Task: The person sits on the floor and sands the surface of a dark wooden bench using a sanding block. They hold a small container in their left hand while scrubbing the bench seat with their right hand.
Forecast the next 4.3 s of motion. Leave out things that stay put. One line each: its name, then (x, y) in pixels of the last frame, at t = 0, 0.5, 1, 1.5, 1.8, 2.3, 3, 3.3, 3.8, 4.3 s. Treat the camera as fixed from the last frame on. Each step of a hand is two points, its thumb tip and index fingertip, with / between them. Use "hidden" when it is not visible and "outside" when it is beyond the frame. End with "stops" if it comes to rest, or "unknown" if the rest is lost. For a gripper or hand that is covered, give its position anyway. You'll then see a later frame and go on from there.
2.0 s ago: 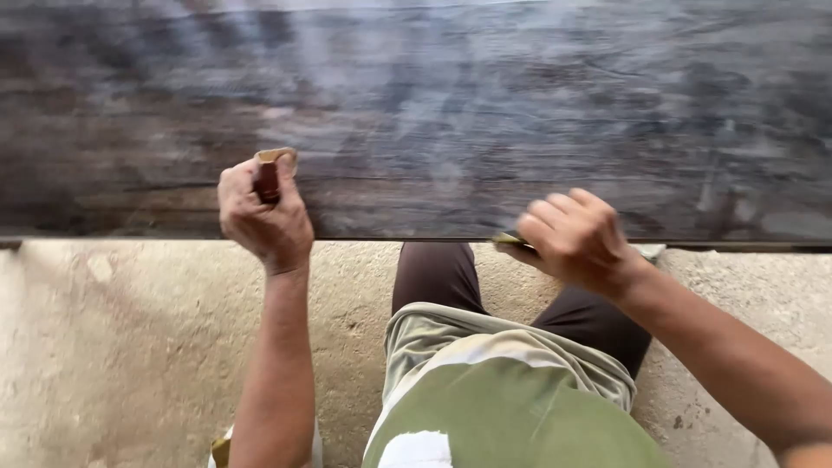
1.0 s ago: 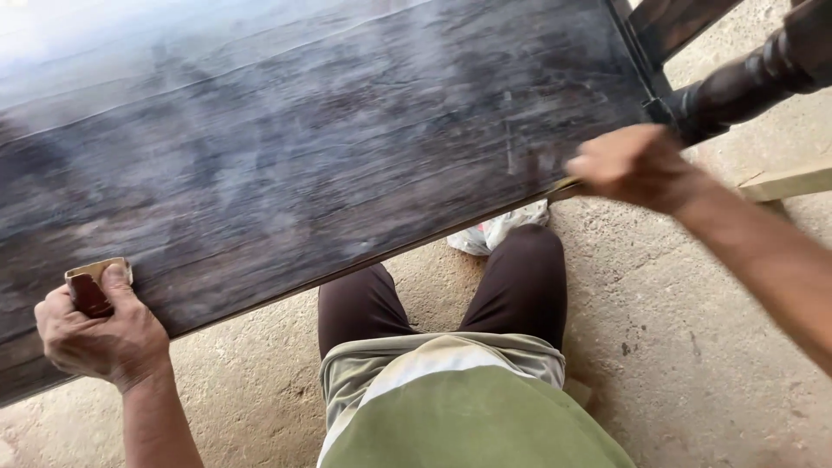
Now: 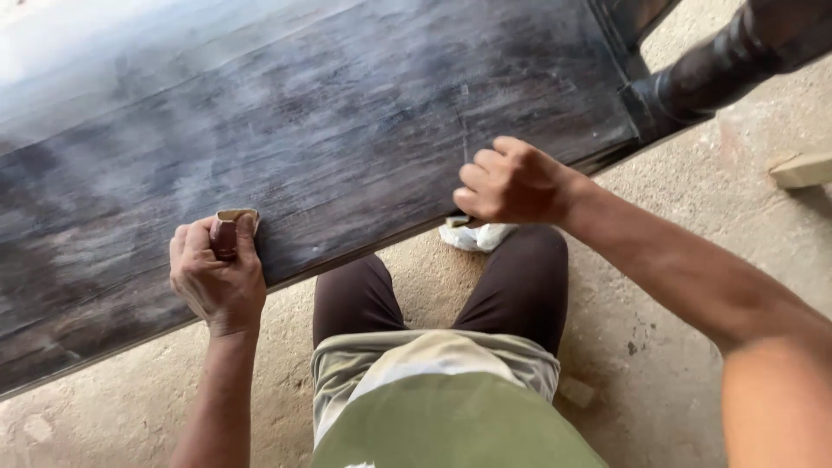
red-handled scraper wrapped in sandpaper: (229, 229) (226, 227) (228, 226) (207, 198) (158, 144) (177, 147) (188, 140) (185, 131) (170, 138) (162, 141)
folded gray sandpaper: (462, 218) (555, 166) (368, 240) (520, 204) (555, 187) (571, 182) (440, 214) (273, 289) (419, 204) (335, 233)
left hand: (251, 215)/(228, 231) (250, 214)/(229, 236) (248, 218)/(230, 230) (226, 202)/(211, 201) (180, 147)/(166, 146) (198, 140)/(175, 147) (212, 144)/(189, 143) (206, 138)/(194, 140) (190, 141)/(170, 145) (181, 140)/(164, 146)
right hand: (469, 185)/(493, 195) (550, 161)/(588, 153) (359, 262)/(344, 245) (518, 216)/(521, 203) (538, 189)/(535, 185) (561, 180)/(546, 188) (425, 219)/(407, 222) (291, 277)/(281, 299) (457, 243)/(417, 187) (332, 255)/(331, 227)

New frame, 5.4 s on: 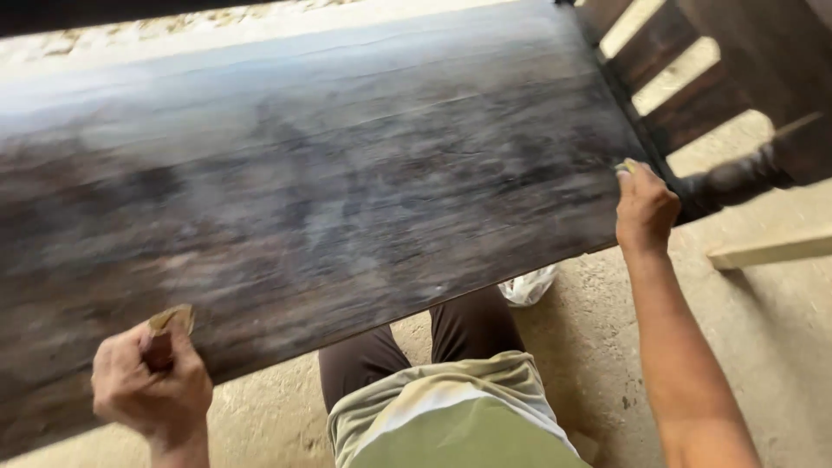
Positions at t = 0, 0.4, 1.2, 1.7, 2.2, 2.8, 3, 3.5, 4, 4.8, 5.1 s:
red-handled scraper wrapped in sandpaper: (164, 339) (169, 324) (172, 321) (175, 317) (179, 314) (181, 320) (177, 320) (194, 308) (196, 310) (194, 300) (189, 305)
folded gray sandpaper: (627, 172) (337, 271) (386, 270) (301, 317) (339, 299) (376, 297) (366, 295) (489, 276) (331, 294) (373, 231) (422, 203)
left hand: (175, 322)/(160, 337) (191, 302)/(168, 325) (194, 297)/(174, 322) (189, 296)/(168, 317) (194, 293)/(173, 314) (199, 297)/(177, 319) (195, 296)/(177, 321) (206, 299)/(188, 312) (208, 294)/(190, 310) (205, 291)/(190, 308) (202, 296)/(186, 314)
right hand: (617, 173)/(621, 165) (333, 291)/(307, 276) (393, 294)/(365, 294) (311, 344)/(281, 345) (351, 322)/(319, 328) (393, 316)/(363, 322) (375, 318)/(344, 322) (489, 293)/(468, 281) (326, 319)/(302, 318) (370, 241)/(361, 233) (420, 207)/(398, 209)

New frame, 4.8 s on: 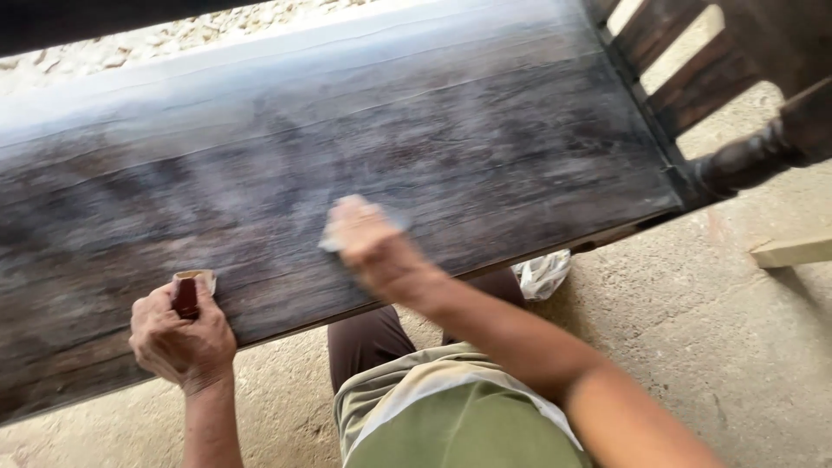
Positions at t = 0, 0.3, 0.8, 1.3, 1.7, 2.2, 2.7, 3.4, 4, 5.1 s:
folded gray sandpaper: (354, 225) (397, 197) (426, 180) (562, 141) (359, 204) (526, 155) (298, 208) (308, 211) (455, 203) (297, 287)
right hand: (351, 235)/(342, 227) (395, 201)/(374, 203) (419, 186)/(413, 192) (568, 138)/(558, 137) (354, 209)/(359, 220) (533, 169)/(517, 155) (310, 220)/(282, 218) (309, 221)/(287, 224) (457, 216)/(433, 210) (300, 301)/(270, 295)

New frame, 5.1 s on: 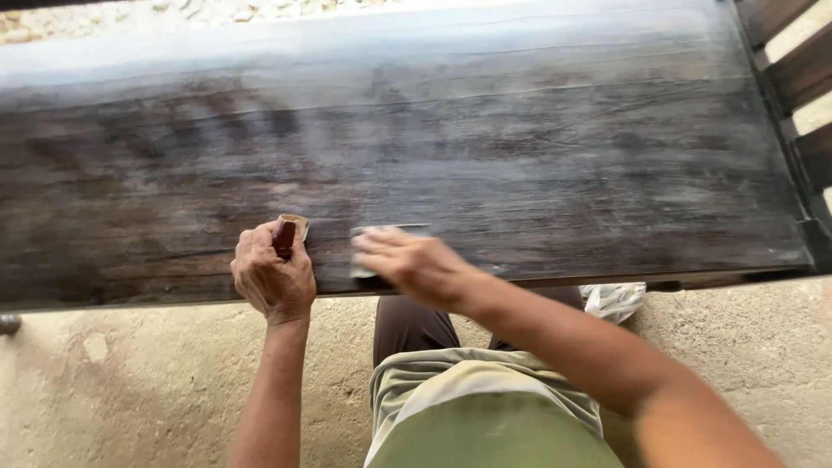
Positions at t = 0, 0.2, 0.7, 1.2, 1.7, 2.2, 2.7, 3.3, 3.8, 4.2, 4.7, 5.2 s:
red-handled scraper wrapped in sandpaper: (287, 234) (285, 235) (286, 233) (309, 235) (303, 246) (307, 238) (308, 244) (311, 237) (307, 243) (313, 249) (306, 247) (305, 245)
folded gray sandpaper: (383, 250) (389, 264) (460, 266) (589, 167) (375, 156) (541, 170) (350, 175) (437, 177) (492, 177) (449, 163) (629, 115) (472, 139)
left hand: (298, 225)/(282, 229) (296, 223)/(281, 231) (291, 226)/(282, 233) (313, 231)/(302, 227) (309, 247)/(296, 242) (311, 241)/(299, 232) (309, 241)/(300, 237) (314, 237)/(301, 231) (312, 241)/(299, 236) (316, 244)/(305, 238) (315, 245)/(302, 243) (315, 241)/(300, 244)
right hand: (383, 264)/(358, 251) (392, 281)/(364, 266) (466, 277)/(438, 272) (599, 181)/(588, 161) (385, 163)/(362, 149) (552, 183)/(532, 164) (362, 184)/(340, 173) (456, 183)/(428, 172) (517, 188)/(488, 174) (458, 175)/(443, 157) (633, 123)/(617, 107) (483, 148)/(484, 117)

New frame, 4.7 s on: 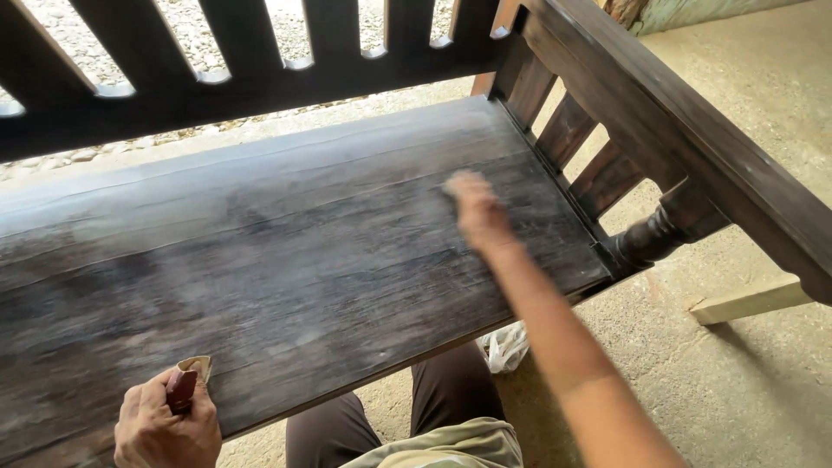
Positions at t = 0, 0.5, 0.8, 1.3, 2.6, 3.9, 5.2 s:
folded gray sandpaper: (460, 187) (342, 230) (428, 208) (399, 218) (440, 189) (394, 183) (516, 157)
right hand: (465, 192)/(450, 182) (354, 236)/(348, 209) (433, 211)/(418, 203) (399, 227)/(396, 207) (429, 194)/(430, 187) (393, 188)/(390, 183) (517, 161)/(516, 156)

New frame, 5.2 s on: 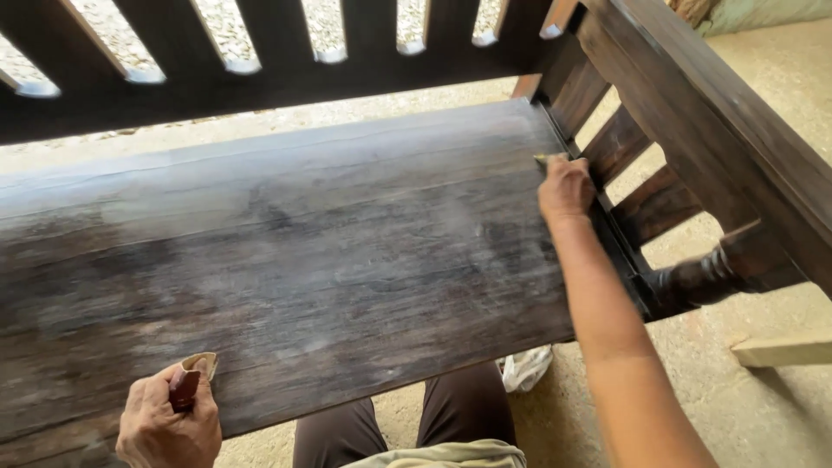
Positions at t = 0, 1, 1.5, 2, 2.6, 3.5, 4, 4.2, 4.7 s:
red-handled scraper wrapped in sandpaper: (189, 380) (184, 401) hidden hidden (428, 120) (518, 128) (528, 131) (547, 132) (560, 128)
folded gray sandpaper: (551, 164) (530, 182) (548, 159) (545, 147) (576, 158) (581, 168) stops
left hand: (197, 367)/(187, 379) (195, 390)/(179, 388) unknown
right hand: (553, 169)/(551, 163) (517, 187)/(513, 183) (539, 173)/(544, 152) (536, 164)/(542, 140) (579, 171)/(580, 154) (581, 178)/(584, 161) stops

